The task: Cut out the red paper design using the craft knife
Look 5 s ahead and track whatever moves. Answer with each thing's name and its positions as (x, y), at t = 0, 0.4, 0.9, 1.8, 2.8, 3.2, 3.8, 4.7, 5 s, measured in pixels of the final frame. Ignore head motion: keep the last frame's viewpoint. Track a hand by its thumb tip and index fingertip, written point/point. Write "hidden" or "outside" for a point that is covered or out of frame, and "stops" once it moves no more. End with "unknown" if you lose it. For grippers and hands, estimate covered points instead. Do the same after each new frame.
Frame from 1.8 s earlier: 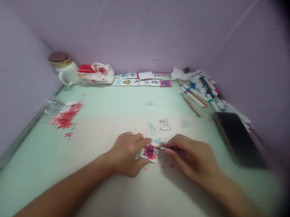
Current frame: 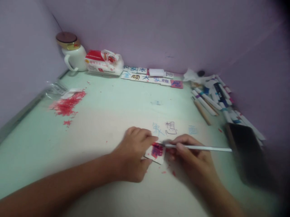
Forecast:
silver craft knife: (196, 148) (200, 148) (199, 149) (200, 155) (200, 155) (196, 149) (199, 161) (200, 154) (201, 151)
left hand: (147, 159)/(159, 142) (155, 161)/(158, 143) (155, 161)/(158, 143) (153, 159)/(157, 145) (155, 159)/(157, 145) (154, 159)/(157, 145) (153, 159)/(154, 147) (148, 159)/(158, 144) (156, 161)/(158, 140)
right hand: (175, 144)/(173, 146) (178, 143)/(179, 153) (174, 147)/(170, 151) (171, 149)/(170, 155) (171, 150)/(172, 157) (171, 145)/(171, 154) (169, 148)/(175, 161) (174, 146)/(177, 154) (180, 144)/(180, 149)

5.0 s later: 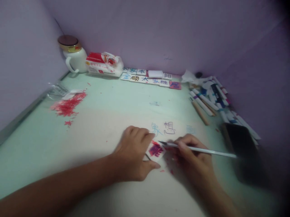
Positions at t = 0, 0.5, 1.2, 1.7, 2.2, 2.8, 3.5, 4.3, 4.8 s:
small white tile with red and purple paper design: (155, 151) (159, 157) (158, 157) (157, 158) (157, 158) (160, 166) (159, 157) stops
silver craft knife: (197, 149) (201, 147) (199, 149) (204, 163) (201, 159) (210, 153) (207, 153) (197, 151) (196, 152)
left hand: (154, 160)/(156, 139) (157, 165)/(161, 145) (159, 166)/(162, 147) (154, 165)/(161, 151) (154, 165)/(161, 153) (160, 173)/(164, 150) (157, 168)/(160, 151) stops
right hand: (177, 143)/(178, 148) (185, 144)/(182, 153) (186, 147)/(181, 153) (181, 155)/(177, 161) (178, 155)/(174, 160) (193, 147)/(183, 153) (189, 149)/(182, 156) (176, 149)/(175, 159) (175, 150)/(174, 160)

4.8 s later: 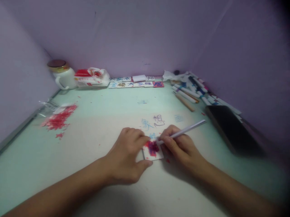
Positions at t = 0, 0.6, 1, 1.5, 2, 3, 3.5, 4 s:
silver craft knife: (181, 132) (181, 133) (181, 134) (182, 133) (185, 137) (195, 140) (189, 140) (184, 144)
left hand: (151, 160)/(152, 144) (151, 159)/(153, 144) (150, 159)/(153, 144) (151, 158)/(152, 144) (151, 159)/(152, 146) (152, 160)/(153, 145) (153, 163)/(152, 146) (150, 161)/(150, 150)
right hand: (163, 136)/(165, 146) (162, 137)/(164, 147) (162, 138)/(165, 149) (161, 137)/(164, 147) (162, 138)/(166, 149) (168, 136)/(171, 150) (164, 138)/(167, 152) (159, 141)/(162, 152)

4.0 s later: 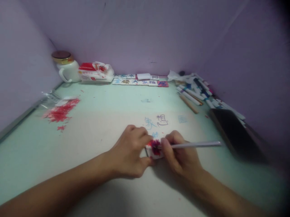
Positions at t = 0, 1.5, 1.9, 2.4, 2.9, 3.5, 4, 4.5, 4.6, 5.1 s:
silver craft knife: (189, 145) (193, 148) (189, 147) (186, 148) (190, 133) (188, 133) stops
left hand: (152, 159)/(152, 149) (150, 158)/(154, 147) (149, 158)/(153, 149) (148, 157)/(153, 149) (152, 159)/(156, 144) stops
right hand: (164, 140)/(166, 151) (165, 142)/(165, 152) (162, 142)/(164, 154) (158, 143)/(163, 154) (172, 133)/(174, 142) (167, 134)/(172, 144) (166, 134)/(172, 144) (164, 136)/(170, 145) stops

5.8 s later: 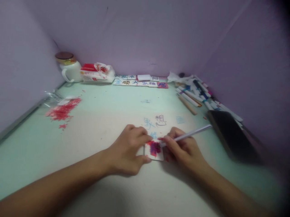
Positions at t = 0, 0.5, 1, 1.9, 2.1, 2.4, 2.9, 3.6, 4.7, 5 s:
small white tile with red and purple paper design: (154, 150) (154, 149) (156, 140) (153, 144) (153, 145) (152, 145) (151, 144) (151, 149) (153, 151) (153, 151)
silver craft knife: (186, 136) (185, 131) (188, 150) (178, 170) (180, 169) (182, 167) (184, 155) (196, 145) (190, 135) (188, 135)
left hand: (150, 157)/(154, 144) (150, 156)/(154, 144) (148, 146)/(153, 132) (146, 148)/(148, 156) (144, 150)/(147, 158) (145, 148)/(146, 156) (149, 156)/(151, 134) (148, 159)/(151, 145) (150, 159)/(154, 146) (151, 159)/(154, 144)
right hand: (162, 135)/(171, 146) (169, 128)/(173, 137) (159, 142)/(168, 139) (160, 152)/(164, 155) unknown

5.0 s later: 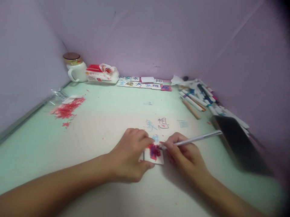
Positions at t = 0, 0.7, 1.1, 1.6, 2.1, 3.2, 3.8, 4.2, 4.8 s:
silver craft knife: (191, 140) (190, 139) (190, 138) (195, 138) (202, 148) (200, 163) (190, 141) (198, 153) (201, 159)
left hand: (152, 162)/(156, 147) (152, 162)/(156, 148) (154, 165)/(154, 147) (144, 164)/(158, 143) (155, 167)/(152, 150) (155, 168)/(151, 153) (156, 169)/(151, 153) (156, 168)/(152, 151) (155, 167)/(149, 154)
right hand: (166, 141)/(169, 152) (166, 139)/(170, 150) (168, 137)/(171, 149) (174, 134)/(175, 147) (172, 145)/(173, 157) (165, 158)/(165, 162) (167, 138)/(173, 151) (166, 151)/(169, 159) (165, 153)/(165, 160)

